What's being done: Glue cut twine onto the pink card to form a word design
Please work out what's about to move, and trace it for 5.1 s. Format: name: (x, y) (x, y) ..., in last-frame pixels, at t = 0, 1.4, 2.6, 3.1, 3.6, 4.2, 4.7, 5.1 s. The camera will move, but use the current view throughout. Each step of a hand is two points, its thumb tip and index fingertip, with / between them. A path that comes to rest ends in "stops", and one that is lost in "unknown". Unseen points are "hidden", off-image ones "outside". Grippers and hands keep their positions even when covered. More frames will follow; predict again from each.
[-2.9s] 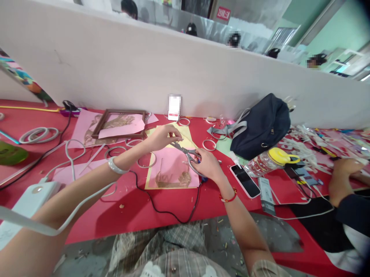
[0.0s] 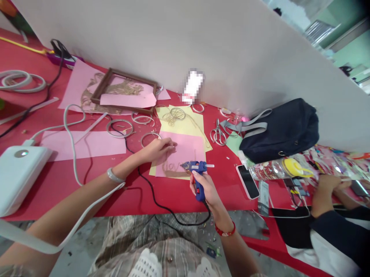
blue hot glue gun: (197, 172) (196, 173) (196, 172) (194, 169) (211, 182) (223, 167) stops
short piece of twine: (175, 145) (176, 145) (175, 145) (176, 145) (176, 145) (184, 156) (185, 162) (185, 164)
left hand: (175, 147)/(173, 149) (176, 148)/(172, 150) (175, 148)/(174, 149) (175, 148)/(174, 149) (176, 148)/(172, 150) (188, 157)/(183, 157) (189, 161)/(184, 163) (190, 164)/(185, 165)
right hand: (192, 171)/(191, 182) (190, 174)/(192, 187) (189, 172)/(192, 187) (189, 168)/(190, 181) (202, 186)/(199, 189) (218, 168)/(226, 166) (184, 165)/(184, 167) (183, 167)/(184, 169)

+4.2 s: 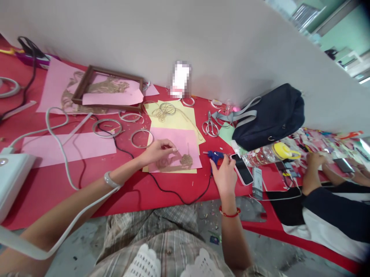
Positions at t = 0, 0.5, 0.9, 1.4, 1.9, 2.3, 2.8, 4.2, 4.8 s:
short piece of twine: (176, 150) (177, 156) (177, 158) (184, 150) (179, 148) (180, 148) (179, 151) (176, 152) (176, 152)
left hand: (180, 150)/(175, 152) (181, 154)/(176, 157) (182, 157)/(177, 159) (163, 145)/(165, 136) (166, 143)/(167, 130) stops
right hand: (211, 159)/(219, 157) (176, 159)/(177, 161) (176, 161)/(177, 163) (181, 150)/(184, 149) (176, 147)/(179, 147) (178, 148)/(180, 145) (176, 149)/(179, 149) stops

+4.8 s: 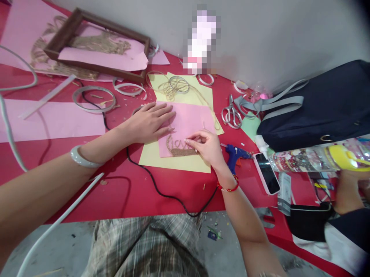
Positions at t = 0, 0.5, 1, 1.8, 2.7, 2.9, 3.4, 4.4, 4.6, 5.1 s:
left hand: (173, 130)/(178, 115) (173, 130)/(178, 114) (174, 130)/(177, 115) (181, 149)/(191, 138) (181, 149)/(190, 141) (182, 149)/(190, 140) (180, 149)/(189, 143) (176, 130)/(184, 119) (170, 116)/(173, 120) (182, 158)/(186, 130)
right hand: (183, 139)/(187, 140) (184, 140)/(188, 134) (190, 138)/(192, 139) (189, 144)/(192, 146) (191, 143)/(195, 146) (191, 143)/(195, 146) (191, 145)/(194, 147) (206, 126)/(203, 135) (215, 121)/(208, 129) (219, 125)/(223, 117)

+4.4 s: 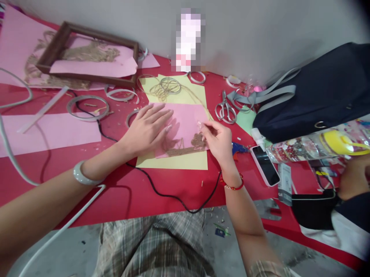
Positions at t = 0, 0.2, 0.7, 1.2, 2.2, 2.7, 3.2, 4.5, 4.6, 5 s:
metal scissors: (225, 109) (225, 109) (225, 109) (225, 109) (244, 68) (266, 17) hidden (196, 64) (196, 64) (198, 67)
loose coil of jute twine: (169, 87) (169, 87) (169, 87) (169, 87) (169, 87) (168, 80) (168, 79) (178, 82) stops
left hand: (170, 130)/(177, 118) (161, 116)/(166, 120) (178, 157)/(181, 128) (166, 108)/(165, 105) (159, 81)/(153, 86) (183, 73)/(173, 79) (176, 43)/(168, 41) (198, 18)/(192, 26) (197, 15)/(192, 24) (197, 19)/(194, 27)
right hand: (198, 123)/(198, 133) (207, 117)/(202, 126) (213, 121)/(217, 113) (231, 151)/(235, 155) unknown

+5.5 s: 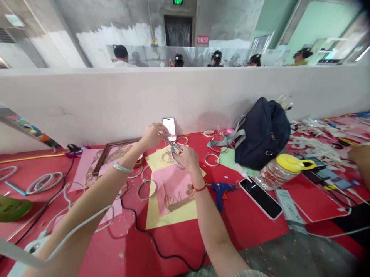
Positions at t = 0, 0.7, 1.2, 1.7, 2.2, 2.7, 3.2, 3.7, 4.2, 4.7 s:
metal scissors: (174, 150) (174, 151) (191, 155) (194, 156) stops
blue hot glue gun: (221, 191) (221, 191) (221, 191) (221, 191) (221, 191) (221, 191) (221, 191) (213, 190) (220, 192) (218, 196)
short piece of twine: hidden (165, 134) (156, 160) (172, 180) (185, 187) (182, 190) (183, 189) (171, 189) (165, 185) (164, 180)
left hand: (169, 134)/(169, 136) (170, 131)/(166, 134) (159, 158)/(156, 162) (173, 179)/(171, 184) (172, 208)/(170, 181) (165, 208)/(167, 179) (164, 206)/(168, 180) (170, 191)/(171, 194) (164, 187)/(165, 188) (162, 189)/(167, 179)
right hand: (168, 152)/(179, 155) (168, 151)/(176, 158) (190, 154)/(191, 154) (171, 183)/(174, 185) (183, 186)/(186, 191) (183, 192)/(188, 195) (183, 192)/(188, 194) (199, 184)/(208, 184) (219, 197)/(227, 197) (216, 199)/(215, 200)

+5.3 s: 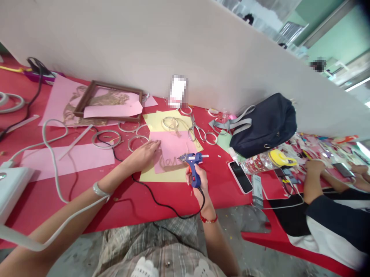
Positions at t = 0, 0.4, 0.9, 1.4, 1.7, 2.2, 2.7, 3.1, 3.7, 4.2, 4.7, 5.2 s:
blue hot glue gun: (193, 164) (188, 160) (188, 160) (188, 160) (188, 160) (189, 159) (206, 167) (208, 160) stops
short piece of twine: (160, 143) (159, 142) (159, 142) (159, 143) (159, 143) (159, 143) (159, 142) (160, 149) (177, 155) (176, 154) (179, 157) (178, 157)
left hand: (155, 151)/(161, 144) (155, 152)/(161, 144) (156, 151)/(161, 144) (156, 151)/(162, 145) (155, 151)/(161, 144) (157, 152)/(161, 144) (155, 152)/(161, 144) (161, 149)/(162, 152) (172, 155)/(170, 155) (171, 155)/(169, 158) (168, 154)/(174, 149) (169, 157)/(175, 151)
right hand: (194, 164)/(188, 172) (188, 159)/(185, 168) (187, 159)/(184, 168) (188, 160)/(185, 167) (188, 160)/(185, 168) (188, 159)/(187, 166) (206, 168)/(195, 174) (203, 166)/(207, 170) (176, 154)/(179, 158) (175, 153)/(178, 157) (176, 156)/(182, 158) (176, 155)/(181, 158)

